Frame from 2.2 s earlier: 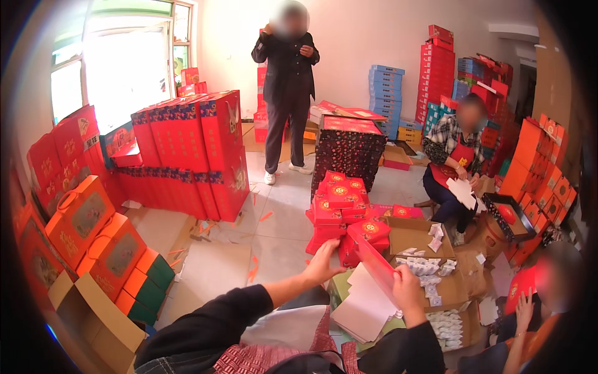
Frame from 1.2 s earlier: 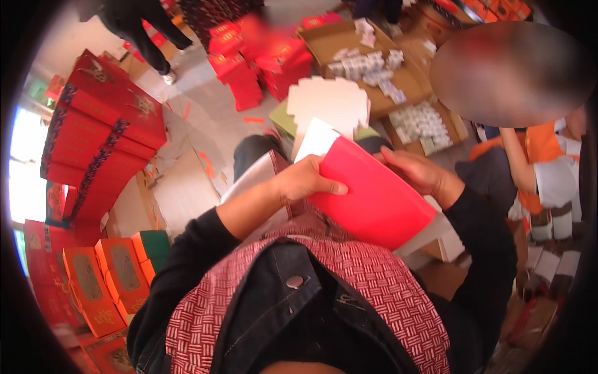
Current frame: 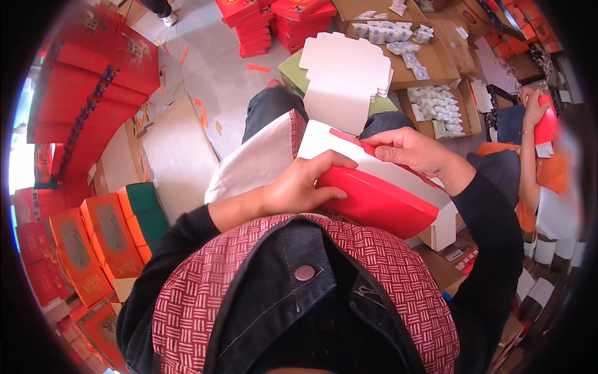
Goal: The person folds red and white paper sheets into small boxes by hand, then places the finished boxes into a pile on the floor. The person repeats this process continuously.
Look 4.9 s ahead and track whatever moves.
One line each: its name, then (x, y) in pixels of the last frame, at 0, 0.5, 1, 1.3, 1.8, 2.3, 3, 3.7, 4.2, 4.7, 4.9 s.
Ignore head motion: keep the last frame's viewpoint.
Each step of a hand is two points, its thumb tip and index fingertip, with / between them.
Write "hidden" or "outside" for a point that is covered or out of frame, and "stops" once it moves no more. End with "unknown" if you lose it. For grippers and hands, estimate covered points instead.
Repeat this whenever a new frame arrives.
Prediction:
red printed paper box: (376, 185) (366, 189) (367, 190) (361, 189) (358, 185) (358, 186) (365, 172) (410, 126) stops
left hand: (342, 196)/(351, 161) (343, 187)/(343, 160) (344, 184)/(343, 159) (343, 171)/(345, 167) (341, 160)/(345, 160) (341, 159)/(346, 160) (348, 122)/(350, 124) (406, 156)/(405, 151) stops
right hand: (372, 151)/(360, 147) (362, 170)/(351, 132) (364, 164)/(348, 142) (360, 167)/(347, 147) (372, 172)/(360, 155) (369, 176)/(356, 160) (401, 182)/(394, 129) (437, 159)/(437, 142) (439, 156)/(434, 140) (433, 152)/(426, 138) (435, 160)/(432, 142)

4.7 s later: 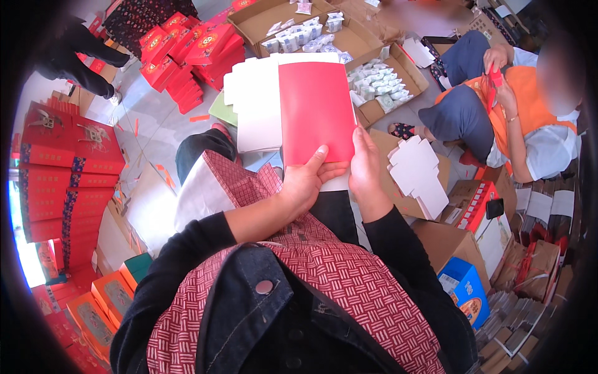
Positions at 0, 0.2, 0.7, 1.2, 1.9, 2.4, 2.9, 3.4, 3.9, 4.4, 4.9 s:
red printed paper box: (317, 116) (317, 116) (322, 114) (323, 120) (323, 146) (319, 151) (321, 152) (315, 156) (316, 158) (313, 161) (303, 165)
left hand: (324, 145)/(327, 139) (324, 145)/(327, 139) (328, 147)/(327, 139) (335, 174)/(343, 174) (315, 105)/(303, 81) (300, 94)/(309, 93) (300, 99)/(311, 94) (292, 104)/(293, 86) (288, 104)/(296, 95) (287, 104)/(295, 100) (298, 114)/(308, 107)
right hand: (358, 127)/(350, 117) (361, 135)/(355, 118) (357, 147)/(361, 128) (352, 147)/(363, 124) (360, 112)/(371, 98) (359, 109)/(356, 101) (336, 84)/(330, 85) (328, 100)/(316, 92) (342, 94)/(335, 90) (356, 108)/(350, 97) (333, 127)/(343, 95)

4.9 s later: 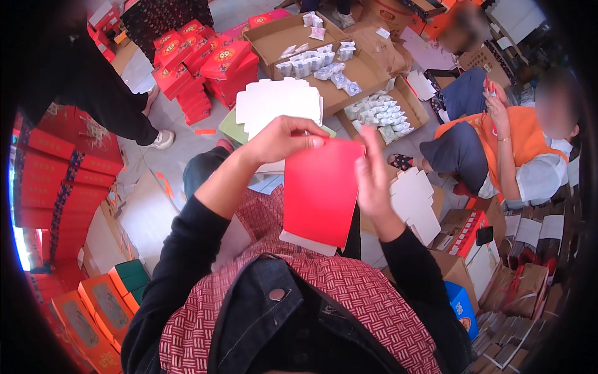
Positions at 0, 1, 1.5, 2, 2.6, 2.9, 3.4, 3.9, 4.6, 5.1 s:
red printed paper box: (321, 194) (241, 111) (251, 93) (234, 76) (318, 205) (341, 211) (336, 197) (338, 199) (340, 202) (335, 205)
small white-green snack packet: hidden (376, 134) (369, 83) (288, 22) hidden hidden hidden hidden hidden hidden
left hand: (322, 147)/(329, 140) (211, 88)/(210, 84) (208, 91)/(203, 84) (183, 99)/(179, 88) (280, 192)/(273, 151) (321, 179)/(327, 163) (322, 155)/(330, 154) (323, 154)/(329, 153) (326, 167)/(334, 156) (326, 170)/(316, 151)
right hand: (353, 162)/(363, 132) (372, 125)/(371, 134) (373, 92)/(372, 85) (317, 21)/(314, 10) (355, 194)/(379, 154) (377, 197)/(384, 173) (378, 177)/(372, 165) (381, 177)/(374, 166) (369, 136)/(364, 145) (359, 158)/(351, 146)

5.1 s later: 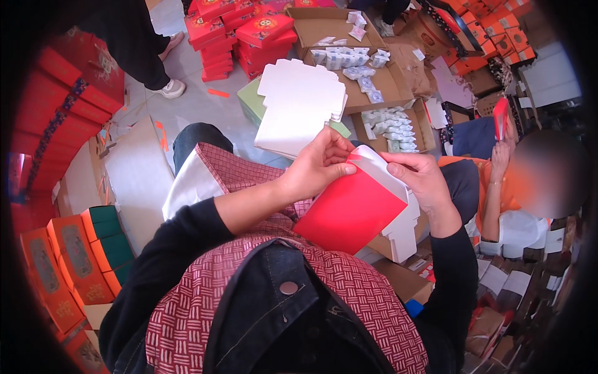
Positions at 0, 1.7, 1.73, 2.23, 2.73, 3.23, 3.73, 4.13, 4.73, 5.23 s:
red printed paper box: (351, 204) (351, 209) (351, 208) (344, 207) (343, 205) (359, 105) (267, 45) (256, 23) stops
left hand: (352, 169)/(347, 148) (345, 164)/(350, 159) (344, 163)/(350, 159) (336, 150)/(350, 156) (340, 145)/(343, 149) (293, 97)/(315, 101) (250, 62)/(255, 69) (239, 31)/(237, 37) (241, 70)/(242, 74) (221, 106)/(223, 106)
right hand: (387, 168)/(381, 154) (395, 186)/(392, 176) (394, 186)/(392, 177) (395, 194)/(387, 186) (392, 188)/(404, 167) (347, 145)/(346, 140) (320, 109)/(315, 113) (313, 138)/(312, 136) (318, 102)/(323, 111) (295, 155)/(297, 144)

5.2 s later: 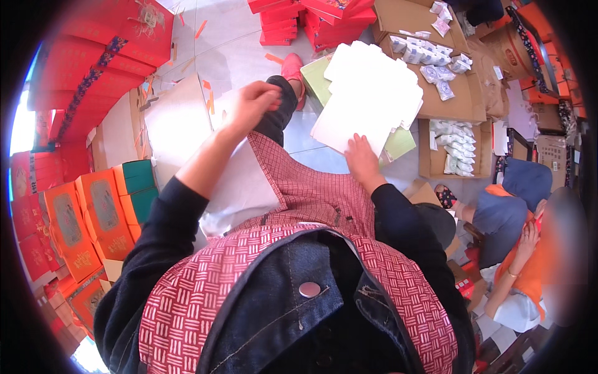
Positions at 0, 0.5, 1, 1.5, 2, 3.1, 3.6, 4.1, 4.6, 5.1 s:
flat red and white box sheet: (368, 96) (367, 104) (369, 111) (369, 111) (374, 98) (369, 112) (407, 83) (388, 162) (400, 104) (395, 96)
left hand: (275, 93)/(278, 91) (318, 135)/(318, 127) (329, 146)/(330, 131) (337, 157)/(338, 155) (346, 112)/(352, 112) (341, 132)/(344, 134) (360, 126)/(363, 113) (366, 114)/(371, 111) (361, 110)/(361, 99) (361, 116)/(359, 93)
right hand: (351, 153)/(355, 140) (372, 164)/(372, 158) (385, 163)/(387, 161) (364, 169)/(368, 160) (398, 137)/(396, 125) (380, 161)/(377, 155) (404, 157)/(411, 145) (418, 154)/(422, 140) (414, 137)/(426, 122) (417, 134)/(423, 118)

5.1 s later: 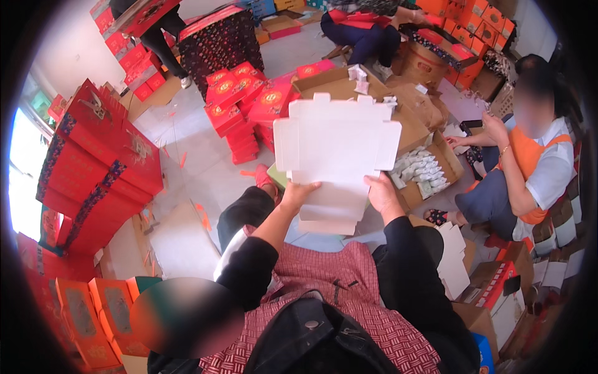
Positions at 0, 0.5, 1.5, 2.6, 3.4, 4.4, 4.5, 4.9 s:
flat red and white box sheet: (336, 157) (335, 184) (331, 173) (329, 172) (330, 173) (329, 169) (328, 169) (326, 174)
left hand: (319, 184)/(312, 169) (330, 215)/(322, 200) (318, 216)/(319, 217) (338, 204)/(332, 190) (338, 201)/(333, 184) (310, 199)/(314, 191) (302, 206)/(307, 195) (312, 219)/(313, 216)
right hand: (366, 175)/(366, 162) (360, 219)/(357, 216) (347, 217)/(348, 218) (348, 218)/(345, 215) (344, 216)/(343, 215) (340, 211)/(342, 200) (337, 219)/(337, 209) (341, 226)/(340, 218)

